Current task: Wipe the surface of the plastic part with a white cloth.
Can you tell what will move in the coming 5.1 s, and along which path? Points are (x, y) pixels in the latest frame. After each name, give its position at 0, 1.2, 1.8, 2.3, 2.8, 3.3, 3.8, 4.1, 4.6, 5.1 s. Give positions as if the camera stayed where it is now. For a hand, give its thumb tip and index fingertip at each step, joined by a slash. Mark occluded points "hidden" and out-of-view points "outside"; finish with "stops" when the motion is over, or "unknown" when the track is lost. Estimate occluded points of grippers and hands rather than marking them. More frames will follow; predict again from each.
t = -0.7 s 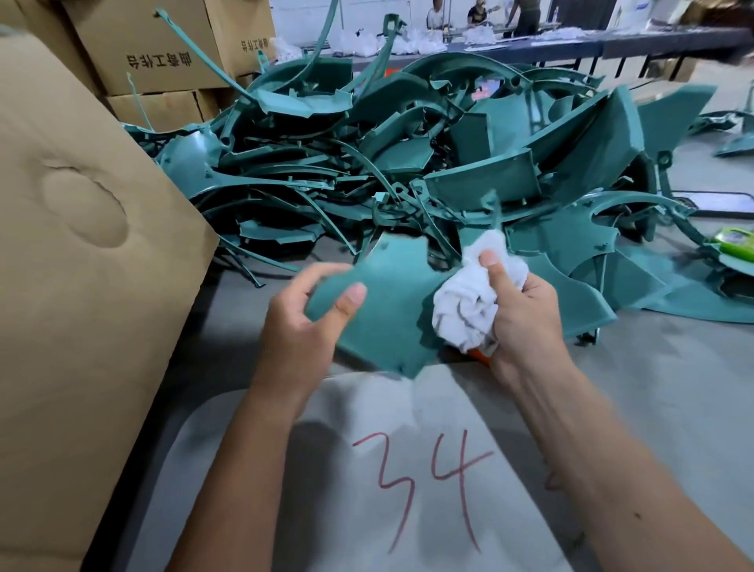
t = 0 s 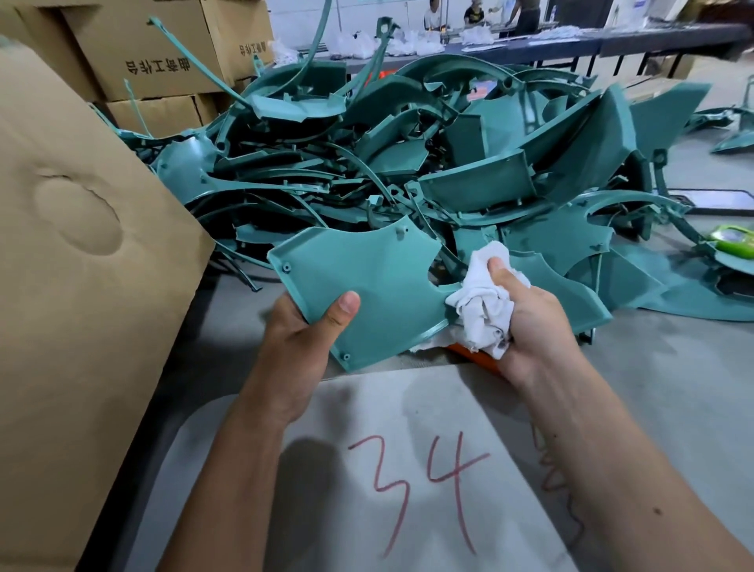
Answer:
teal plastic part with long thin arm: (368, 292) (370, 292) (350, 278) (373, 306) (365, 294) (388, 319) (400, 277) (424, 267) (401, 249) (421, 292)
white cloth: (483, 304) (479, 293) (461, 263) (442, 292) (507, 264) (460, 289) (465, 296) (477, 294) (479, 286) (561, 244)
left hand: (353, 289)/(360, 264) (370, 299)/(365, 268) (318, 281)/(346, 278) (346, 305)/(357, 311) (335, 308)/(344, 304) (362, 305)/(382, 311) (340, 279)/(381, 298) (394, 303)/(406, 315) (344, 296)/(366, 302) (377, 306)/(343, 339)
right hand: (484, 261)/(473, 283) (471, 260)/(463, 278) (442, 280)/(432, 273) (405, 324)/(409, 304) (502, 299)/(501, 270) (480, 259)/(439, 274) (449, 261)/(434, 276) (468, 245)/(458, 294) (460, 265)/(434, 265) (542, 234)/(525, 243)

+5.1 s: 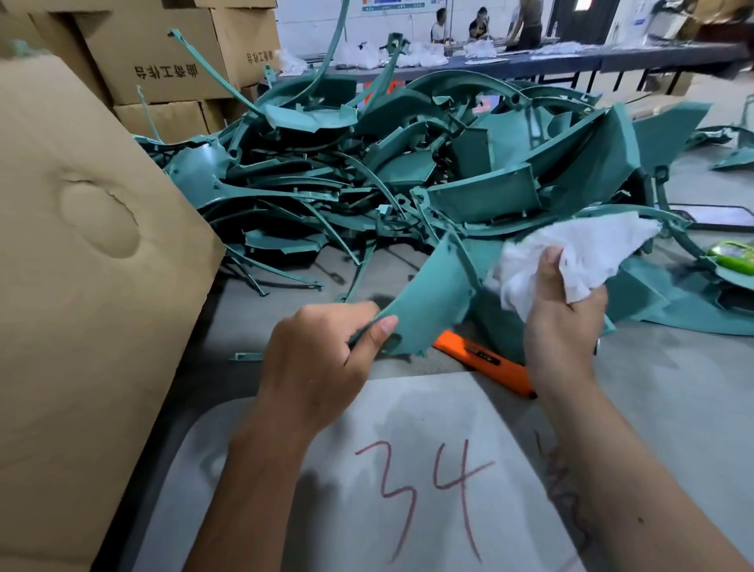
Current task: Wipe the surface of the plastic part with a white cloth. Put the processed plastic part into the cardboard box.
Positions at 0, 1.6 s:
teal plastic part with long thin arm: (430, 301) outside
white cloth: (568, 257) (328, 373)
left hand: (387, 314)/(353, 345) outside
right hand: (548, 246)/(531, 255) outside

